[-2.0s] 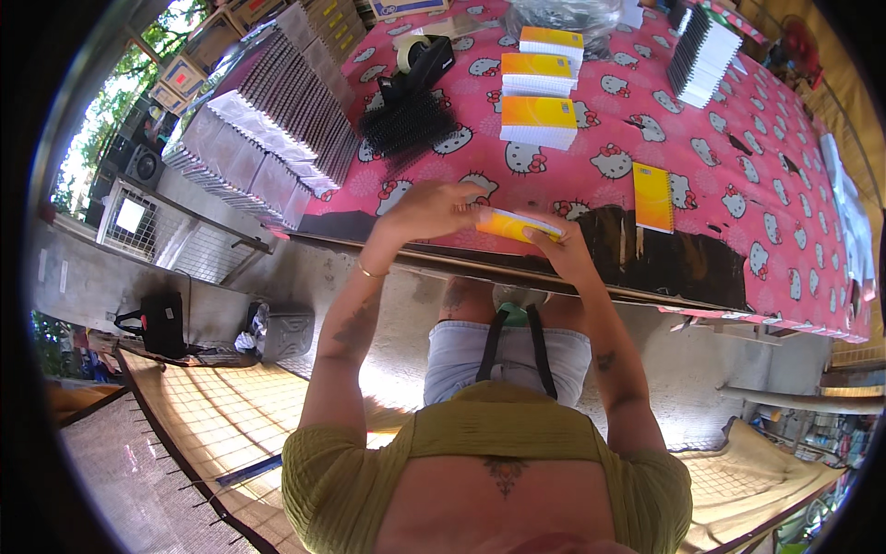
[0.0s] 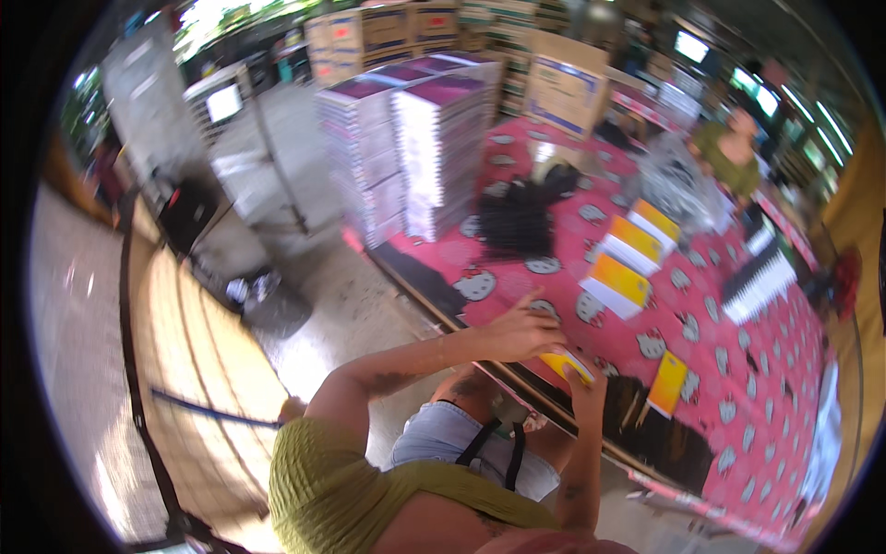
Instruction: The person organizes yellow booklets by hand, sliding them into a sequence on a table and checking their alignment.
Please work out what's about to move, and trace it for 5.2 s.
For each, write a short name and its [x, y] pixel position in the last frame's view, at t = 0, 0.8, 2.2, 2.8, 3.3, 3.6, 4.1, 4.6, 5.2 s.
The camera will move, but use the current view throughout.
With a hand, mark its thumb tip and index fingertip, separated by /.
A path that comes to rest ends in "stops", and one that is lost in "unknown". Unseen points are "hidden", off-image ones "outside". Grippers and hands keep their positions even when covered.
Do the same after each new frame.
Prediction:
yellow booklet: [568, 366] [557, 351] [570, 370] [572, 376] [673, 371] [669, 380] stops
yellow booklet: [620, 280] [620, 280] [620, 280] [620, 280] [620, 280] [628, 287] [574, 357] stops
left hand: [554, 353]/[562, 341] [546, 397]/[557, 349] [569, 363]/[581, 344] [572, 371]/[580, 361] [604, 288]/[613, 281] [602, 282]/[617, 276] [535, 257]/[536, 243] [540, 289]/[548, 279] [542, 325]/[547, 318]
right hand: [567, 366]/[568, 355] [567, 362]/[567, 352] [552, 369]/[559, 354] [584, 371]/[587, 365] [659, 395]/[668, 376] [641, 402]/[659, 388] [584, 368]/[590, 361] [577, 367]/[577, 352] [580, 366]/[579, 351]

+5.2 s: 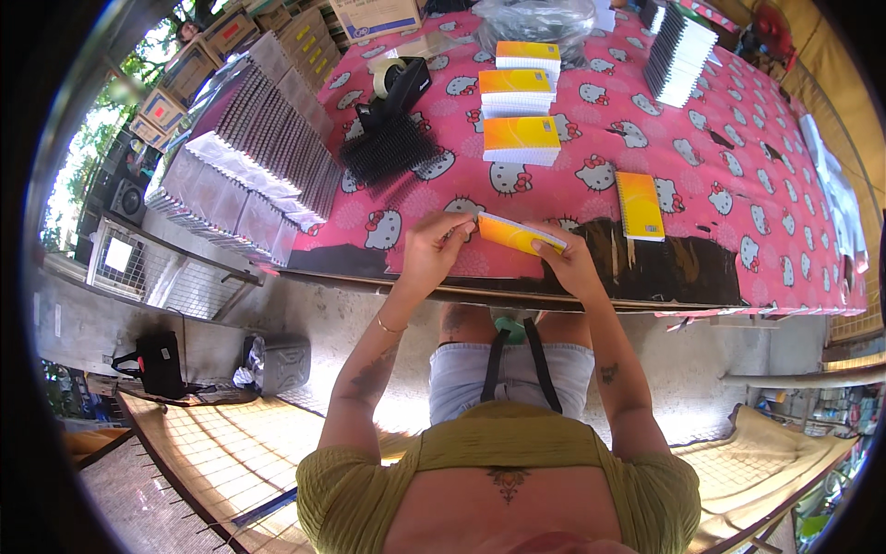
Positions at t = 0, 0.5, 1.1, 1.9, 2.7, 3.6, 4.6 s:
yellow booklet: [518, 235] [518, 240] [519, 251] [521, 254] [519, 252] [528, 258] [640, 204]
black spiral coil: [471, 222] [481, 222] [502, 230] [522, 243] [527, 248] [535, 246] [619, 203]
left hand: [468, 227]/[469, 216] [483, 230]/[484, 214] [507, 237]/[481, 187] [527, 249]/[499, 192] [539, 273]/[523, 218] [529, 255]/[532, 244] [446, 357]/[441, 347]
right hand: [535, 242]/[527, 226] [537, 245]/[526, 232] [526, 251]/[520, 232] [521, 254]/[514, 236] [521, 256]/[514, 233] [545, 253]/[551, 246] [662, 202]/[670, 195]

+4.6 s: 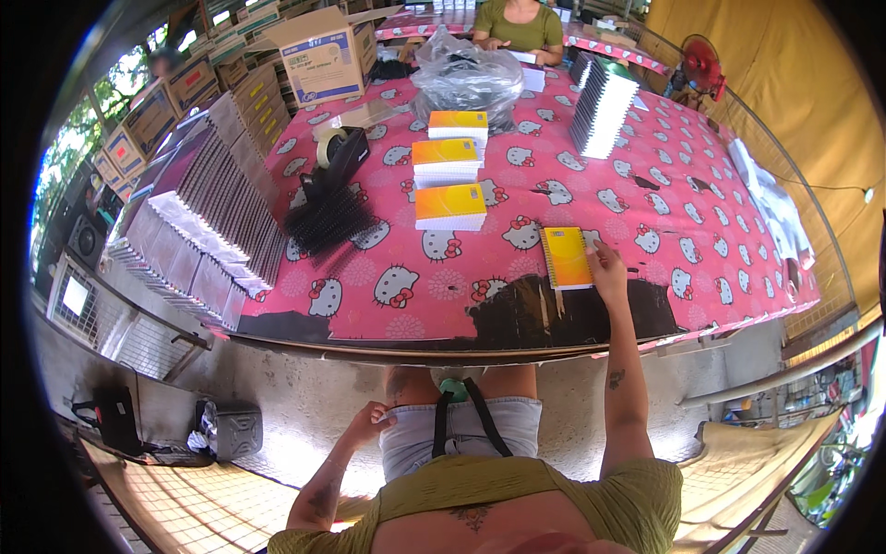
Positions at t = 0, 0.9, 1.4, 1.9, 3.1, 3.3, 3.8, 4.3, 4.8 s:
yellow booklet: [450, 201] [450, 201] [450, 201] [443, 200] [459, 300] [458, 301] [457, 300] [457, 307] [458, 316]
black spiral coil: hidden hidden hidden hidden hidden hidden [395, 293] [412, 288] [432, 298]
left hand: [395, 420]/[389, 410] [398, 412]/[390, 409] [395, 402]/[386, 401] [439, 223]/[440, 209] [361, 244]/[357, 240] [358, 240]/[354, 235] [398, 296]/[400, 284] [413, 300]/[415, 277] [427, 307]/[427, 285]
right hand: [587, 251]/[596, 243] [554, 292]/[554, 274] [505, 310]/[501, 294] [479, 329]/[477, 312] [468, 307]/[464, 289] [468, 308]/[461, 294] [467, 306]/[461, 291] [471, 309]/[466, 298] [470, 317]/[462, 305]

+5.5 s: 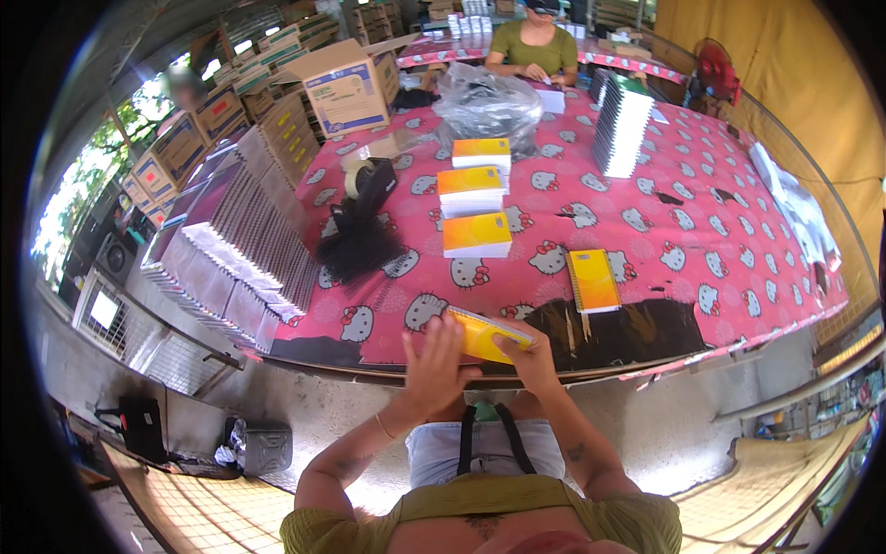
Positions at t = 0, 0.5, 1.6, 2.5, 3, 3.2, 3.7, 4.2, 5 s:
yellow booklet: [486, 337] [499, 335] [480, 334] [489, 342] [493, 342] [492, 335] [599, 267] [592, 269] [595, 279]
yellow booklet: [476, 231] [476, 231] [476, 231] [476, 231] [476, 231] [476, 231] [476, 231] [478, 228] [502, 322]
black spiral coil: [473, 316] [499, 318] [491, 332] [494, 333] [495, 334] [499, 326] [600, 256] [590, 267] [575, 282]
left hand: [475, 362]/[451, 323] [497, 357]/[470, 306] [506, 368]/[484, 319] [495, 335]/[496, 322] [495, 343]/[493, 330] [485, 334]/[491, 321] [481, 246]/[482, 233] [474, 249]/[477, 237] [452, 286]/[447, 269]
right hand: [495, 340]/[491, 326] [499, 335]/[494, 321] [491, 342]/[482, 323] [490, 346]/[489, 326] [508, 336]/[509, 331] [508, 327]/[514, 321] [624, 269]/[620, 253] [581, 285]/[568, 276] [513, 323]/[513, 315]

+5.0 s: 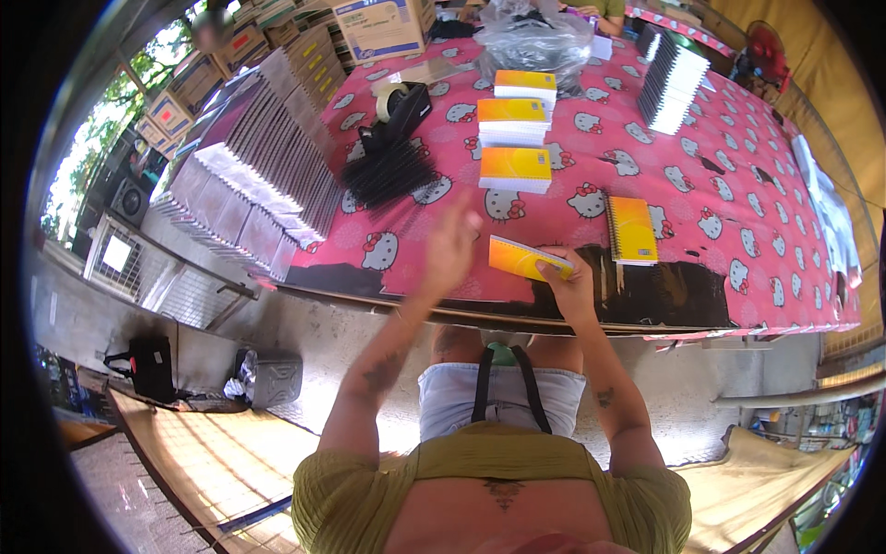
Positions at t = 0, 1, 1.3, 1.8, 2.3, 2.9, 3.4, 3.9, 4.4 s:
yellow booklet: [527, 260] [514, 259] [517, 258] [516, 258] [516, 260] [518, 259] [517, 264] [517, 275] [520, 278]
black spiral coil: hidden hidden hidden hidden [454, 244] [460, 236] [482, 242] [505, 254] [520, 261]
left hand: [477, 218]/[473, 201] [418, 200]/[407, 195] [424, 198]/[416, 204] [418, 198]/[414, 214] [467, 247]/[465, 237] [467, 231]/[458, 246] [483, 252]/[486, 233] [511, 280]/[489, 229] [522, 288]/[501, 233]
right hand: [539, 262]/[539, 254] [525, 265]/[523, 252] [530, 265]/[527, 252] [529, 264]/[526, 251] [529, 265]/[528, 252] [530, 264]/[529, 252] [532, 266]/[530, 255] [521, 268]/[521, 257] [514, 273]/[516, 255]

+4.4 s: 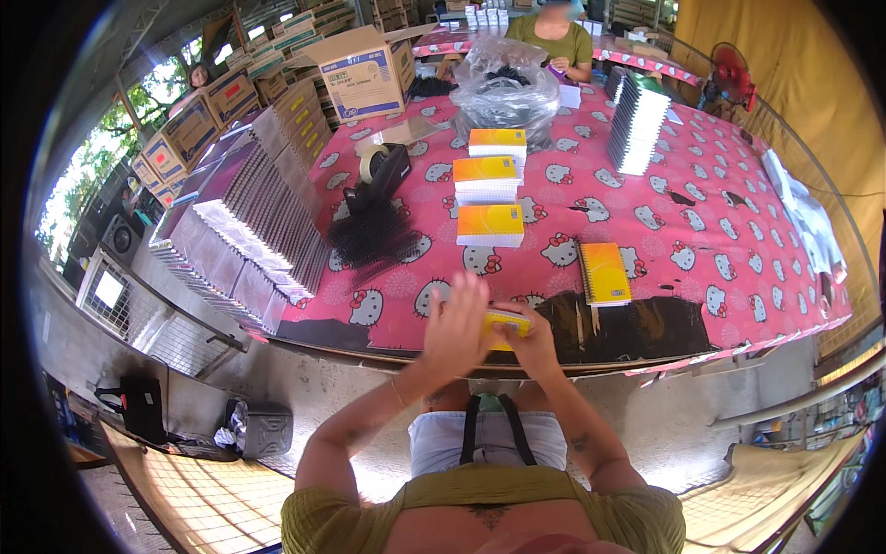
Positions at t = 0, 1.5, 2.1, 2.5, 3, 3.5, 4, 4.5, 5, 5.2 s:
left hand: [503, 338]/[481, 288] [475, 323]/[476, 313] [483, 334]/[480, 321] [484, 333]/[483, 321] [489, 334]/[488, 322] [508, 362]/[499, 319] [514, 349]/[498, 298] [509, 340]/[506, 305] [509, 335]/[512, 307] [506, 322]/[507, 309]
right hand: [495, 324]/[497, 307] [493, 321]/[490, 308] [499, 333]/[497, 317] [499, 331]/[498, 320] [504, 330]/[506, 319] [507, 335]/[503, 322] [501, 331]/[494, 321] [498, 332]/[494, 321] [518, 328]/[519, 316] [508, 328]/[510, 318]

